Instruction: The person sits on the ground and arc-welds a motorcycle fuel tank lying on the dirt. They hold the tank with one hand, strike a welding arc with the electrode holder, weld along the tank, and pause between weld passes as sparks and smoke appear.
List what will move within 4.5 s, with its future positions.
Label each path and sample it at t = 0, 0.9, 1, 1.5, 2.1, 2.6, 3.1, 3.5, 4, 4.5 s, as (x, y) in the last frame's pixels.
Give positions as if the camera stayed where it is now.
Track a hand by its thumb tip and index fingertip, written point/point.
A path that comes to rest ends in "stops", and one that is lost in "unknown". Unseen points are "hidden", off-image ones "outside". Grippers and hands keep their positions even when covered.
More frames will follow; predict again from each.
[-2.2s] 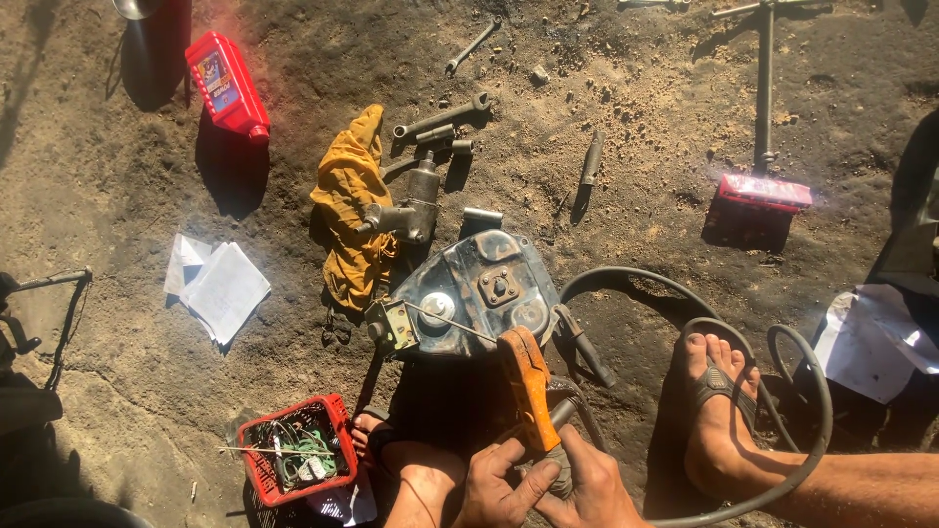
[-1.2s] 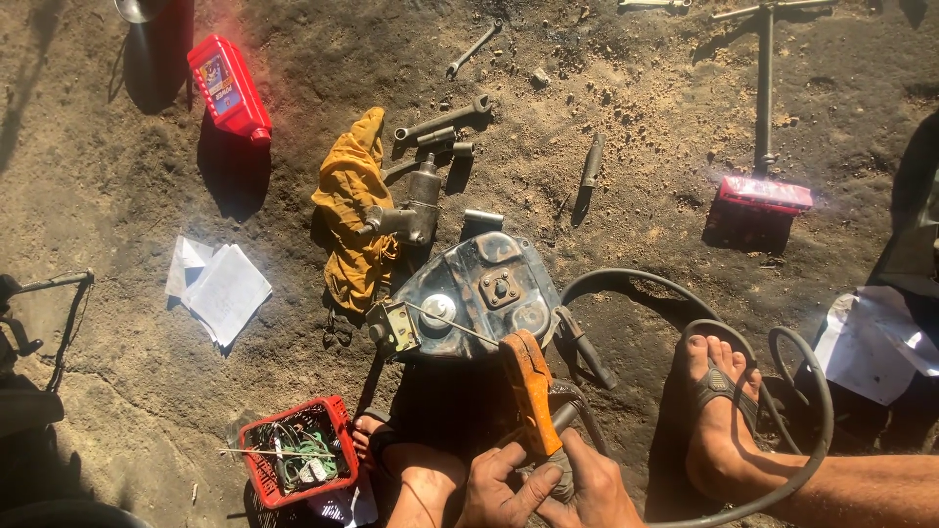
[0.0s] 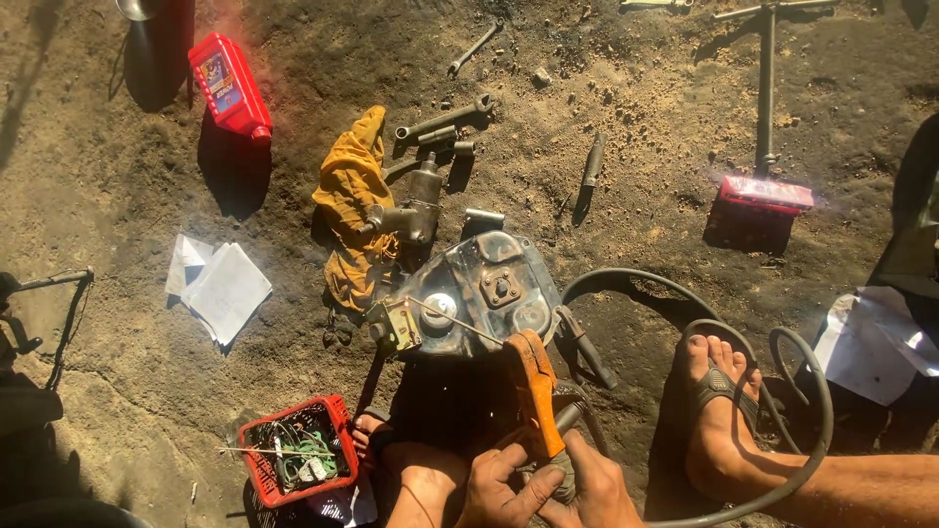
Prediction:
left hand: (556, 477)/(548, 457) (554, 476)/(548, 454) (553, 475)/(549, 452) (557, 480)/(549, 463) (555, 477)/(550, 453) (555, 474)/(552, 447) (558, 482)/(553, 457) (556, 479)/(553, 450) (556, 482)/(550, 462) (560, 506)/(550, 471)

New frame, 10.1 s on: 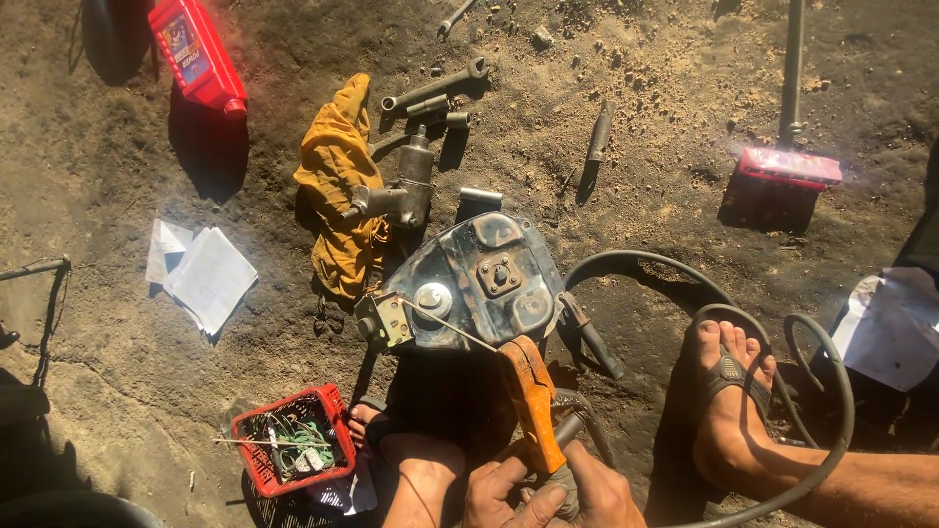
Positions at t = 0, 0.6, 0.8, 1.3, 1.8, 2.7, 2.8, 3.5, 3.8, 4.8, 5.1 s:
left hand: (557, 498)/(550, 455) (560, 502)/(555, 454) (554, 498)/(516, 467) (559, 503)/(545, 457) (553, 495)/(528, 457) (558, 498)/(550, 455) (557, 498)/(550, 454) (560, 499)/(547, 457) (560, 498)/(549, 458) (558, 498)/(540, 457) (558, 499)/(551, 456)

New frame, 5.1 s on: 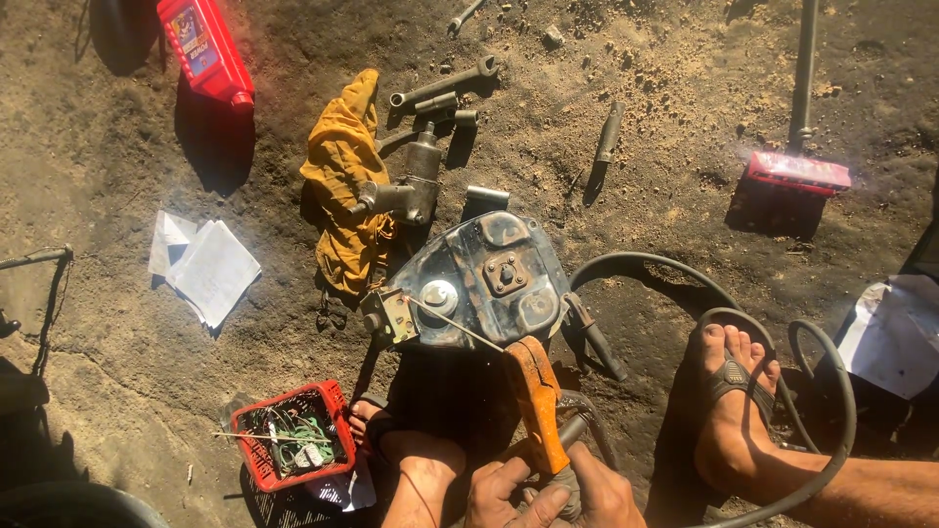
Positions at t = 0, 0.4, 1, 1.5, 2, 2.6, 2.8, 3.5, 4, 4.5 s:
left hand: (560, 498)/(553, 456) (559, 497)/(551, 456) (562, 502)/(551, 454) (560, 500)/(554, 454) (560, 500)/(550, 457) (566, 509)/(546, 465) (559, 502)/(530, 466) (559, 501)/(551, 456) (561, 500)/(546, 455) (557, 501)/(540, 460)

